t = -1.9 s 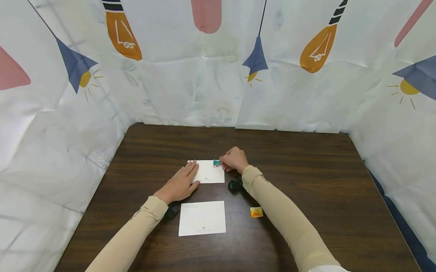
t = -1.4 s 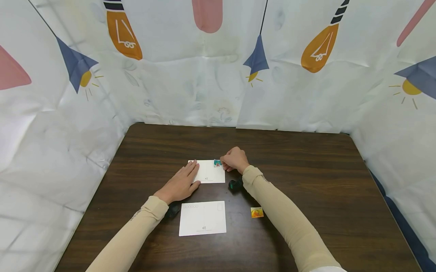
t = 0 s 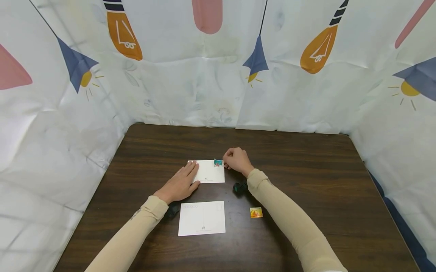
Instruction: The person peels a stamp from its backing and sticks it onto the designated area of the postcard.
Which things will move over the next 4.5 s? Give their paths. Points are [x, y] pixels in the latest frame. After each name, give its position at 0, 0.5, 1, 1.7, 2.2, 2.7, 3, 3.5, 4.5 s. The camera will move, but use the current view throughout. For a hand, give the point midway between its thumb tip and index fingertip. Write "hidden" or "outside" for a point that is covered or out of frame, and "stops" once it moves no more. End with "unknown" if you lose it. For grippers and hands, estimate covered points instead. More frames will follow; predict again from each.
right hand: [216, 160] [210, 165] [203, 173] unknown

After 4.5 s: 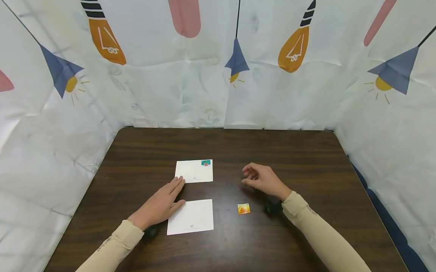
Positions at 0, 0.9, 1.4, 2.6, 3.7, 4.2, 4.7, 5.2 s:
yellow-orange postage stamp: [244, 209] [244, 209] [244, 208] [243, 211] [245, 206] [245, 199] [244, 191] [243, 189]
white postcard: [191, 217] [192, 212] [192, 209] stops
left hand: [176, 194] [177, 212] [179, 210] [179, 209] [179, 209] [180, 208] [187, 204] [201, 200]
right hand: [237, 179] [239, 203] [240, 212] [239, 212] [242, 205] [242, 198] [241, 190] [240, 188]

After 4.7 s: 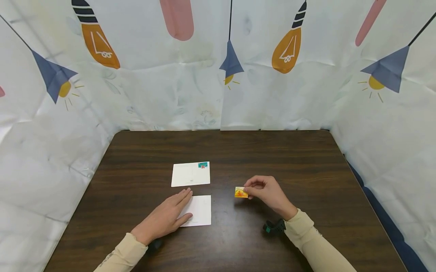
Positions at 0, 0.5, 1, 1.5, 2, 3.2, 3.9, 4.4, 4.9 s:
left hand: [184, 207] [198, 202] [211, 197] [218, 198] [224, 201] [227, 206] [228, 205] [228, 203] [228, 199]

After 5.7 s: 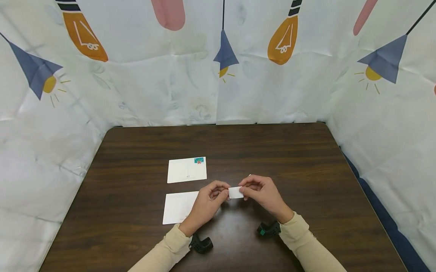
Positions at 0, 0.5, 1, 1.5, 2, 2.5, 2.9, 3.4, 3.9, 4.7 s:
left hand: [223, 192] [225, 198] [223, 199] [222, 198] [224, 200] [224, 200] [224, 199] [226, 200] stops
right hand: [233, 190] [234, 188] [233, 188] [235, 187] [227, 196] stops

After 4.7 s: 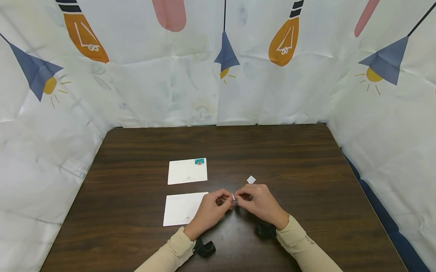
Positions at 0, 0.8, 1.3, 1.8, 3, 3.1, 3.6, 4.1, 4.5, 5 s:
small white backing paper: hidden hidden hidden hidden [237, 194] [238, 194] [239, 193] [242, 190] stops
right hand: [229, 200] [228, 201] [228, 201] [228, 201] [234, 198] [235, 197] [237, 194] [238, 191] [239, 189] [242, 188]

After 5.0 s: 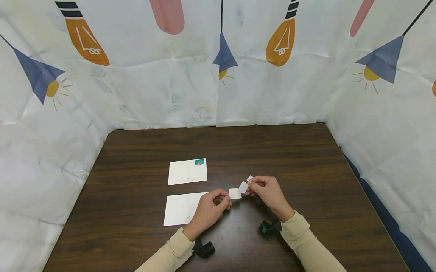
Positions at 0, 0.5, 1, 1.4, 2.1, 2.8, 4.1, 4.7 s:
small white backing paper: [243, 187] [241, 189] [242, 187] [246, 185] [252, 190] [255, 192] [254, 194] hidden
right hand: [241, 188] [244, 188] [238, 190] [242, 188] [248, 193] [254, 190] [238, 197] [236, 200]

